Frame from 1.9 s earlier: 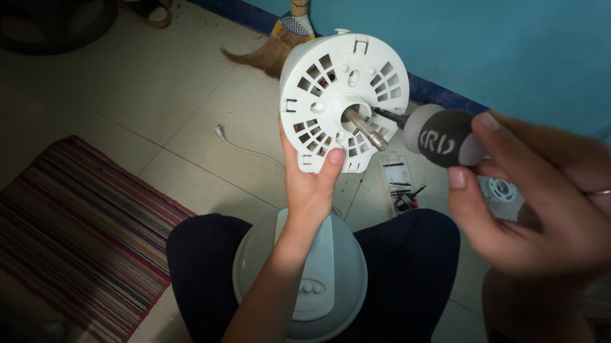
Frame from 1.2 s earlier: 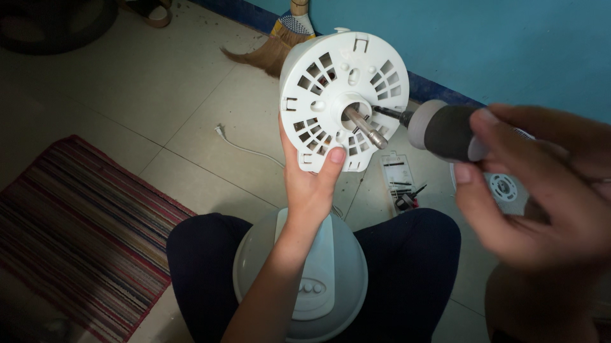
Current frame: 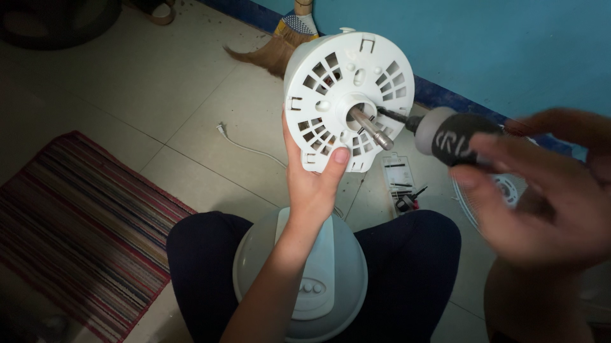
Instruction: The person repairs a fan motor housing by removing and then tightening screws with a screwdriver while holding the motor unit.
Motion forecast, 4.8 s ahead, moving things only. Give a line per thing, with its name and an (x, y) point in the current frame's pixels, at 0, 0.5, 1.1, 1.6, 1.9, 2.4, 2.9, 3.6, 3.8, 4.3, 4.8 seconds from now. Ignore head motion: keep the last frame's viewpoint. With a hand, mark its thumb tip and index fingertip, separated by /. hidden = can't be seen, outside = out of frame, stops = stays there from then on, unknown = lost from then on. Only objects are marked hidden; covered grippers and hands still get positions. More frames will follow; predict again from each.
stubby black and grey screwdriver: (447, 134) (444, 139) (429, 144) (433, 136) (440, 140) (437, 139) (438, 133) (431, 130) (434, 130) (438, 129) (436, 141)
right hand: (454, 160)/(487, 138) (444, 184)/(482, 156) (443, 191)/(477, 150) (452, 173)/(464, 143) (452, 176)/(490, 134) (453, 183)/(484, 134) (454, 181)/(476, 146) (446, 170)/(466, 137) (450, 163)/(474, 118) (449, 171)/(484, 141) (439, 181)/(469, 145)

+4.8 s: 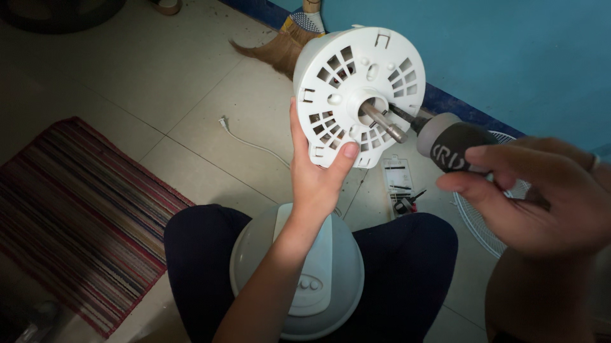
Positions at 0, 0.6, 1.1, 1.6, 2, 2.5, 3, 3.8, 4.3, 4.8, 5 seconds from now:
stubby black and grey screwdriver: (448, 140) (446, 143) (436, 144) (439, 136) (449, 135) (442, 128) (448, 128) (439, 125) (440, 124) (436, 134) (448, 125)
right hand: (449, 179)/(482, 145) (453, 169)/(489, 137) (446, 187)/(483, 148) (447, 172)/(471, 141) (461, 158)/(506, 105) (454, 169)/(476, 120) (451, 157)/(491, 123) (448, 162)/(469, 130) (455, 160)/(477, 122) (457, 167)/(459, 149) (458, 156)/(486, 120)

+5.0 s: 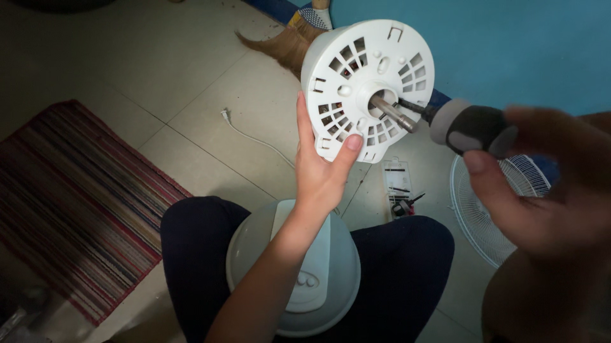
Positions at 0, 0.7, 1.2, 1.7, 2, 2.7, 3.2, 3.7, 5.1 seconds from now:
white desk fan body with motor housing: (369, 91) (371, 93) (371, 93) (368, 92) (369, 91) (369, 92) (371, 93) (367, 96) (352, 131)
stubby black and grey screwdriver: (460, 126) (464, 126) (456, 127) (449, 130) (452, 126) (450, 128) (457, 151) (505, 165) (464, 178)
left hand: (356, 134)/(304, 92) (359, 136)/(304, 94) (359, 136)/(305, 95) (358, 136)/(302, 94) (358, 136)/(301, 95) (359, 136)/(301, 96) (358, 135)/(304, 97) (357, 137)/(323, 100) (318, 133)/(330, 118)
right hand: (468, 158)/(501, 122) (471, 163)/(513, 113) (451, 157)/(486, 127) (446, 163)/(481, 126) (452, 154)/(481, 114) (431, 157)/(482, 117) (453, 159)/(467, 138) (531, 186)/(522, 185) (476, 194)/(477, 184)

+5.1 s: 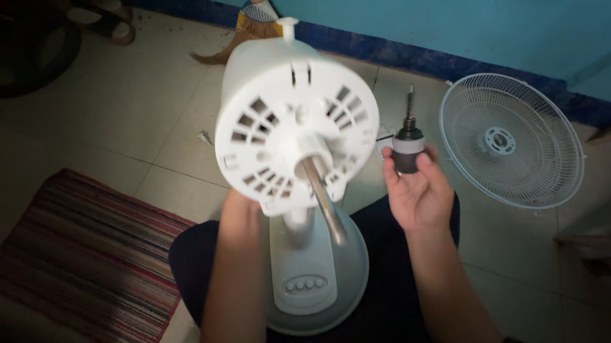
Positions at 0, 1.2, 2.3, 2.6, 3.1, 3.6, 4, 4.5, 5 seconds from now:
white desk fan body with motor housing: (294, 129) (284, 142) (269, 124) (264, 126) (268, 127) (260, 114) (277, 125) (281, 128) (277, 124)
stubby black and grey screwdriver: (408, 145) (386, 133) (370, 154) (358, 151) (357, 155) (367, 144) (376, 146) (375, 149) (368, 149)
left hand: (259, 142)/(270, 122) (273, 117)/(281, 104) (276, 119)/(273, 112) (275, 119)/(271, 115) (282, 123)/(277, 117) (273, 110)/(268, 101) (283, 124)/(279, 115) (290, 128)/(288, 119) (293, 130)/(290, 121)
right hand: (422, 158)/(423, 147) (386, 146)/(389, 120) (361, 163)/(387, 126) (346, 160)/(367, 126) (341, 159)/(358, 123) (361, 157)/(377, 136) (370, 159)/(385, 138) (367, 161)/(381, 140) (358, 159)/(362, 131)

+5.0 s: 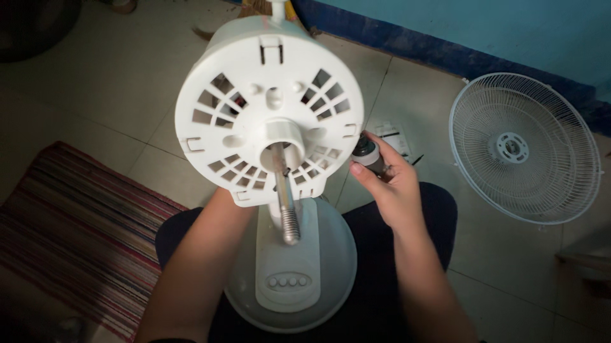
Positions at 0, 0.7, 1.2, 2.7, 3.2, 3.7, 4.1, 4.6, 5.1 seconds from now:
white desk fan body with motor housing: (269, 116) (288, 124) stops
stubby black and grey screwdriver: (367, 154) (426, 106) (443, 105) (477, 107) (463, 101) (461, 101) (455, 101) (448, 105) (443, 99)
left hand: (287, 124)/(285, 112) (393, 55)/outside (429, 98)/(439, 80) (412, 86)/(409, 91) (407, 74)/(402, 77) (405, 72)/(401, 74) (399, 67)/(396, 68) (389, 51)/(389, 49) (424, 97)/(439, 80)
right hand: (354, 166)/(361, 133) (397, 122)/(449, 81) (422, 124)/(461, 95) (491, 114)/(482, 97) (456, 120)/(483, 86) (451, 125)/(481, 90) (452, 124)/(479, 91) (444, 125)/(466, 95) (415, 121)/(467, 106)

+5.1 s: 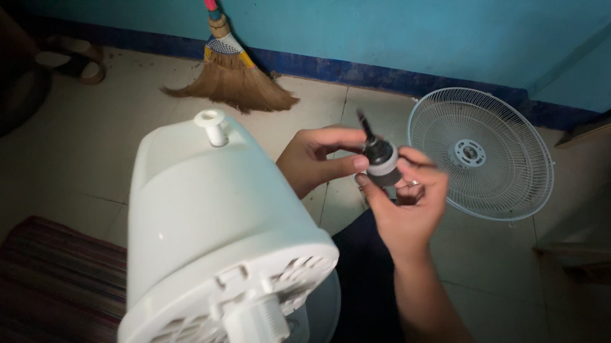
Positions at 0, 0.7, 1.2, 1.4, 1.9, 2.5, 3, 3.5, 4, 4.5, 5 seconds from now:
stubby black and grey screwdriver: (381, 161) (373, 175) (379, 178) (370, 188) (370, 178) (372, 165) (379, 166) (375, 179) (372, 174) (367, 166) (370, 167)
left hand: (361, 165)/(374, 144) (357, 171)/(368, 155) (360, 181)/(381, 167) (351, 198)/(370, 177) (357, 194)/(365, 164) (357, 165)/(369, 146) (362, 166)/(380, 146) (360, 175)/(376, 162) (358, 169)/(372, 155) (357, 155)/(370, 146) (350, 147)/(367, 142)
right hand: (362, 181)/(404, 166) (367, 202)/(395, 177) (362, 194)/(408, 179) (364, 210)/(398, 188) (365, 205)/(388, 179) (367, 188)/(390, 158) (390, 187)/(393, 159) (394, 195)/(387, 169) (390, 193)/(386, 166) (401, 171)/(379, 160) (392, 182)/(378, 158)

